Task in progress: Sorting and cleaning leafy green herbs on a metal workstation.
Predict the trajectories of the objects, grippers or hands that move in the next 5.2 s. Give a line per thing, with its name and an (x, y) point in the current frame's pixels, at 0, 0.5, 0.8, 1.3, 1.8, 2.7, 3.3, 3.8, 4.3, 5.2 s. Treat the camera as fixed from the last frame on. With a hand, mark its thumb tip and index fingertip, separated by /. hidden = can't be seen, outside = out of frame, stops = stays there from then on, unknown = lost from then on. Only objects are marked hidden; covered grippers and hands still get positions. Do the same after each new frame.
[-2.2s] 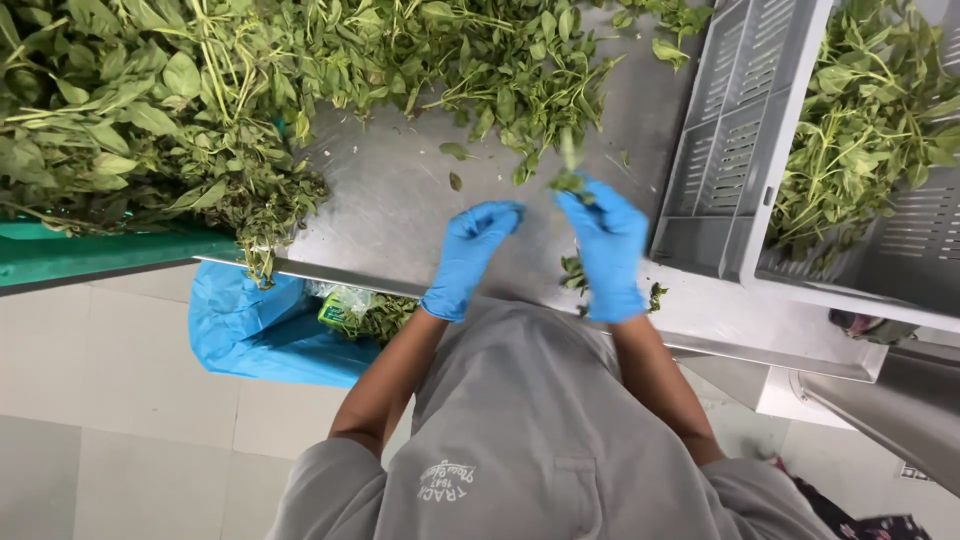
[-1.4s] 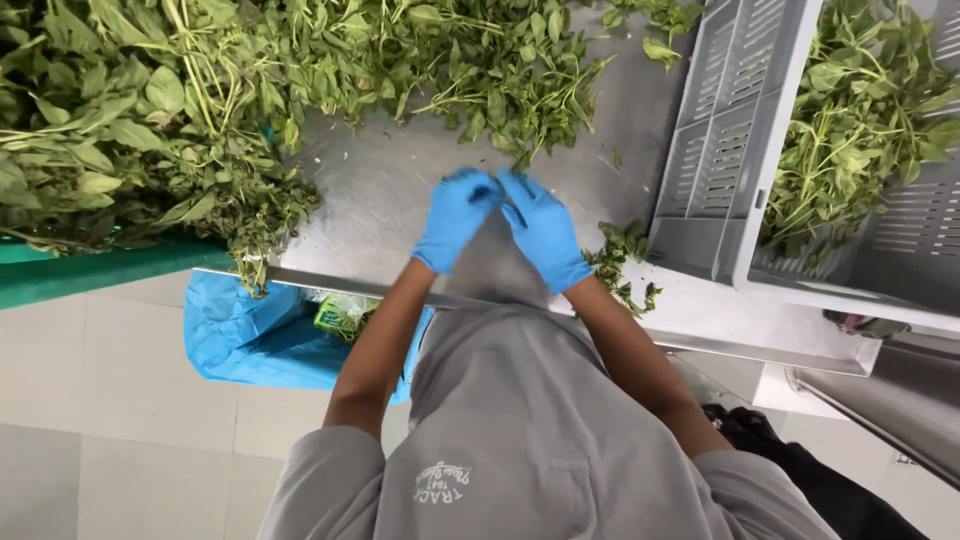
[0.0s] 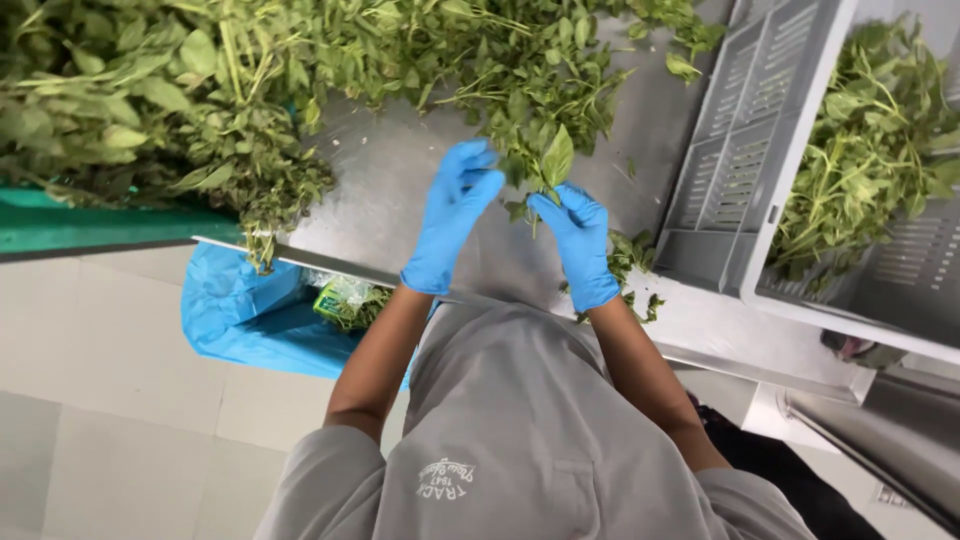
broad-leafed herb sprig: (543, 172) (531, 172) (542, 178) (545, 191) (593, 174) (916, 144) hidden hidden hidden hidden
long branching herb stem: hidden hidden hidden hidden hidden (583, 120) (583, 120) (583, 120) (605, 140) (573, 208)
left hand: (495, 177)/(485, 153) (508, 191)/(502, 138) (502, 186)/(501, 160) (522, 196)/(517, 194) (541, 226)/(547, 223) (449, 185)/(439, 168) (549, 195)/(555, 181) (630, 271)/(641, 258) (581, 252)/(575, 223) (571, 190)/(571, 158)
right hand: (537, 207)/(538, 189) (532, 199)/(532, 179) (541, 198)/(545, 173) (541, 205)/(553, 194) (613, 186)/(614, 172) (942, 208)/(941, 221) (596, 188)/(628, 166) (624, 139)/(634, 105) (656, 130)/(657, 98) (600, 196)/(597, 183)

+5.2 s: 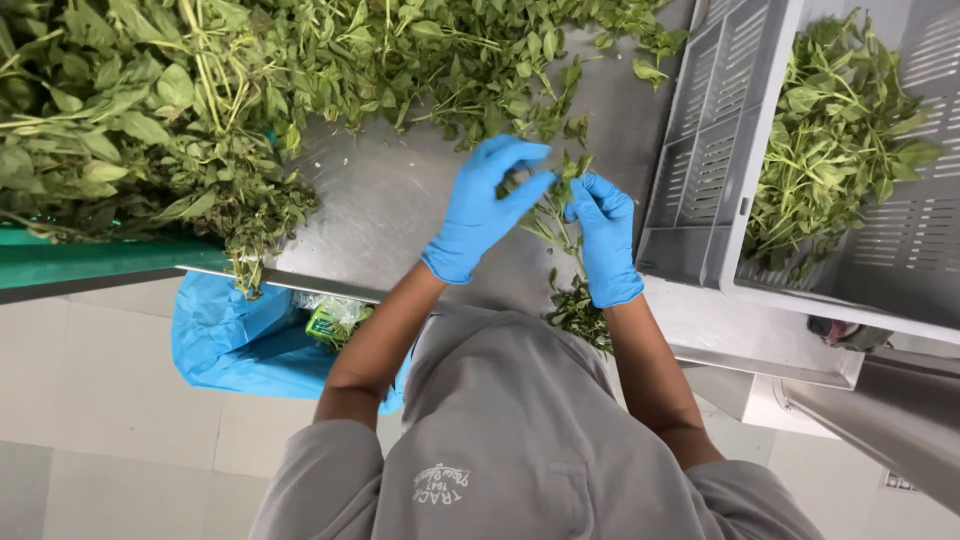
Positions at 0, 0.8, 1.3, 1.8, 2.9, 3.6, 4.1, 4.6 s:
long branching herb stem: (552, 202) (615, 187) (547, 146) (556, 155) (587, 241) (570, 294) (576, 225) (555, 188)
left hand: (546, 182)/(543, 150) (570, 296)/(569, 260) (555, 188)/(557, 172) (545, 211)/(532, 220) (565, 231)/(580, 162) (563, 269)/(557, 262) (558, 187)/(564, 169) (565, 176)/(580, 159)
right hand: (577, 189)/(573, 176) (666, 163)/(651, 168) (663, 184)/(650, 173) (585, 181)/(602, 158) (603, 226)/(598, 229) (578, 283)/(578, 274) (567, 271)/(550, 267) (548, 198)/(585, 162)

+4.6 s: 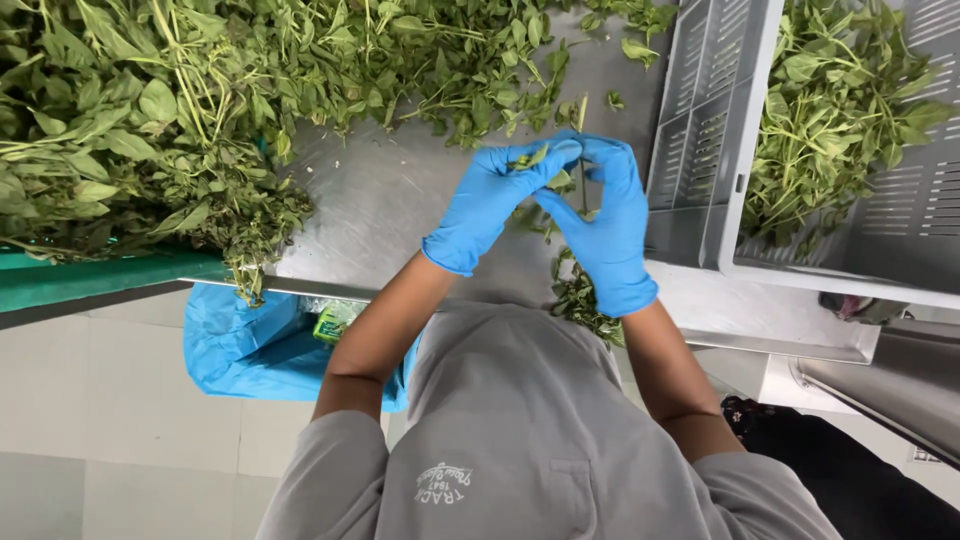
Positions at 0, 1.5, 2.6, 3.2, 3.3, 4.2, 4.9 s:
long branching herb stem: (546, 177) (551, 154) (547, 143) (551, 233) (550, 256) (614, 188) (567, 161)
left hand: (555, 164)/(570, 145) (538, 186)/(547, 157) (531, 170)/(537, 148) (532, 207)/(519, 193) (525, 237)/(525, 220) (553, 203)/(558, 182) (550, 206)/(546, 185)
right hand: (538, 189)/(573, 148) (620, 148)/(601, 134) (551, 177)/(552, 164) (536, 226)/(529, 206) (542, 247)/(538, 233) (659, 151)/(648, 151) (540, 214)/(610, 126)

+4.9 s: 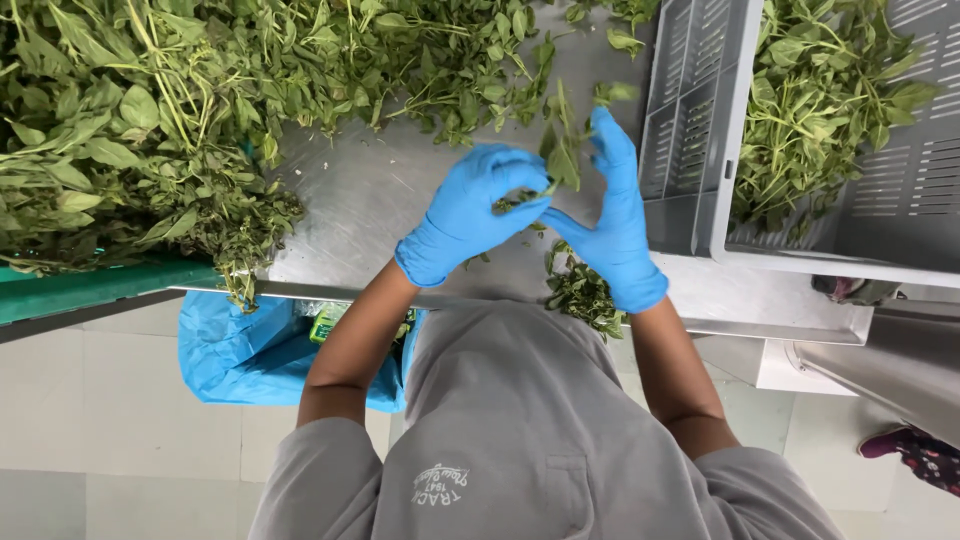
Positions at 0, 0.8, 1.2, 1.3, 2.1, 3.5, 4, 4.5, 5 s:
long branching herb stem: (557, 154) (558, 182) (542, 249) (547, 250) (869, 76) hidden hidden hidden hidden
small herb sprig with pointed leaves: hidden hidden hidden hidden hidden (560, 120) (535, 102) (535, 155) (541, 178)
left hand: (541, 201)/(536, 180) (540, 205)/(542, 187) (543, 207)/(531, 196) (545, 217)/(536, 202) (457, 179)/(452, 157) (446, 177)/(441, 164) (510, 155)/(497, 120) (524, 168)/(526, 128) (499, 179)/(489, 151)
right hand: (532, 209)/(597, 117) (574, 191)/(598, 159) (551, 214)/(556, 197) (552, 218)/(553, 202) (870, 123)/(927, 96) (588, 78)/(578, 52) (567, 135)/(578, 118) (555, 193)/(567, 149) (552, 202)/(546, 184)

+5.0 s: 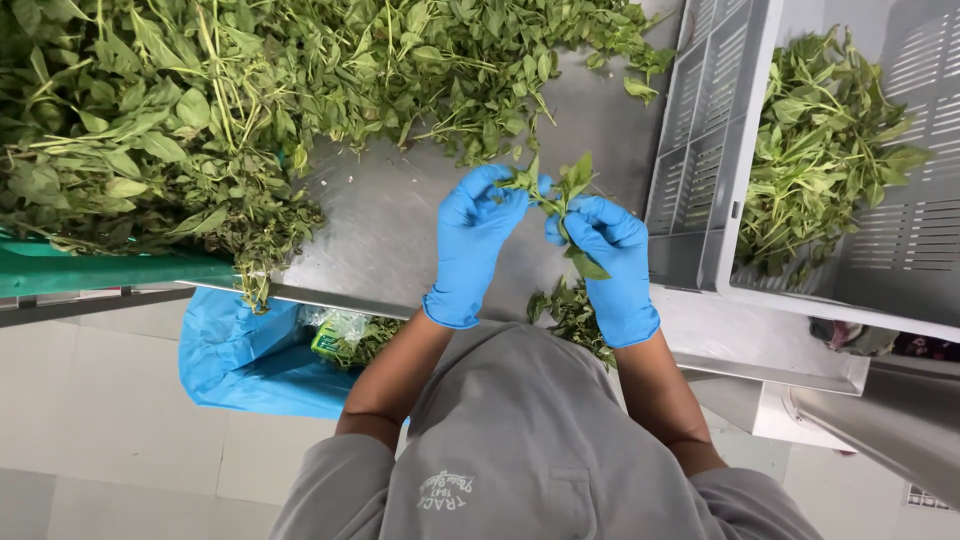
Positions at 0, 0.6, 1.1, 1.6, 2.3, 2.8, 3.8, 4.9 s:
leafy herb stalk: hidden hidden (466, 98) (456, 91) (412, 66) (397, 89) (420, 93) hidden
small herb tip: hidden hidden (483, 133) (483, 133) (483, 133) (483, 131) (543, 162) (527, 183)
left hand: (523, 202)/(515, 176) (451, 170)/(452, 160) (445, 186)/(442, 179) (435, 125)/(436, 118) (397, 103)/(387, 106) (385, 136)/(380, 139) (534, 173)/(528, 165) (466, 203)/(458, 180)
right hand: (569, 226)/(566, 209) (678, 176)/(688, 161) (543, 249)/(540, 241) (504, 217)/(503, 188) (519, 166)/(521, 148) (496, 127)/(496, 117) (548, 185)/(557, 173) (519, 190)/(522, 170)

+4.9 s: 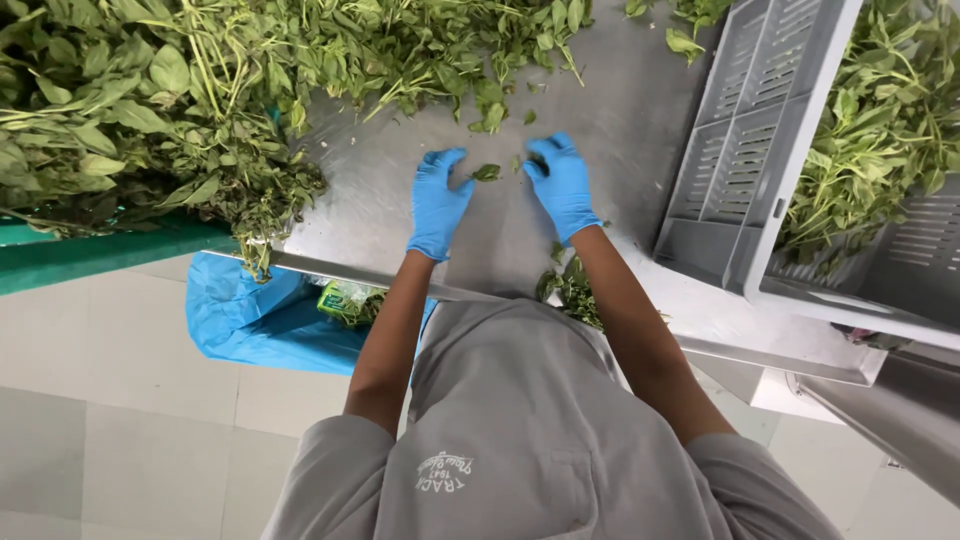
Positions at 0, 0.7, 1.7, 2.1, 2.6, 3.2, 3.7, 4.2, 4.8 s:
loose green herb leaf: hidden hidden (492, 152) (493, 164) (488, 193) (522, 159) (553, 128) hidden hidden
left hand: (469, 179)/(461, 153) (523, 174)/(521, 164) (500, 173)/(490, 171) (447, 183)/(438, 183) (431, 151)/(431, 146) (445, 143)/(444, 139) (350, 159)/(343, 159) (638, 194)/(657, 155) (601, 264)/(614, 253)
right hand: (527, 165)/(531, 144) (815, 171)/(877, 137) (531, 164)/(538, 136) (525, 216)/(518, 209) (505, 183)/(500, 175) (521, 152)/(517, 135) (541, 125)/(558, 92) (870, 178)/(887, 168) (534, 125)/(550, 78)

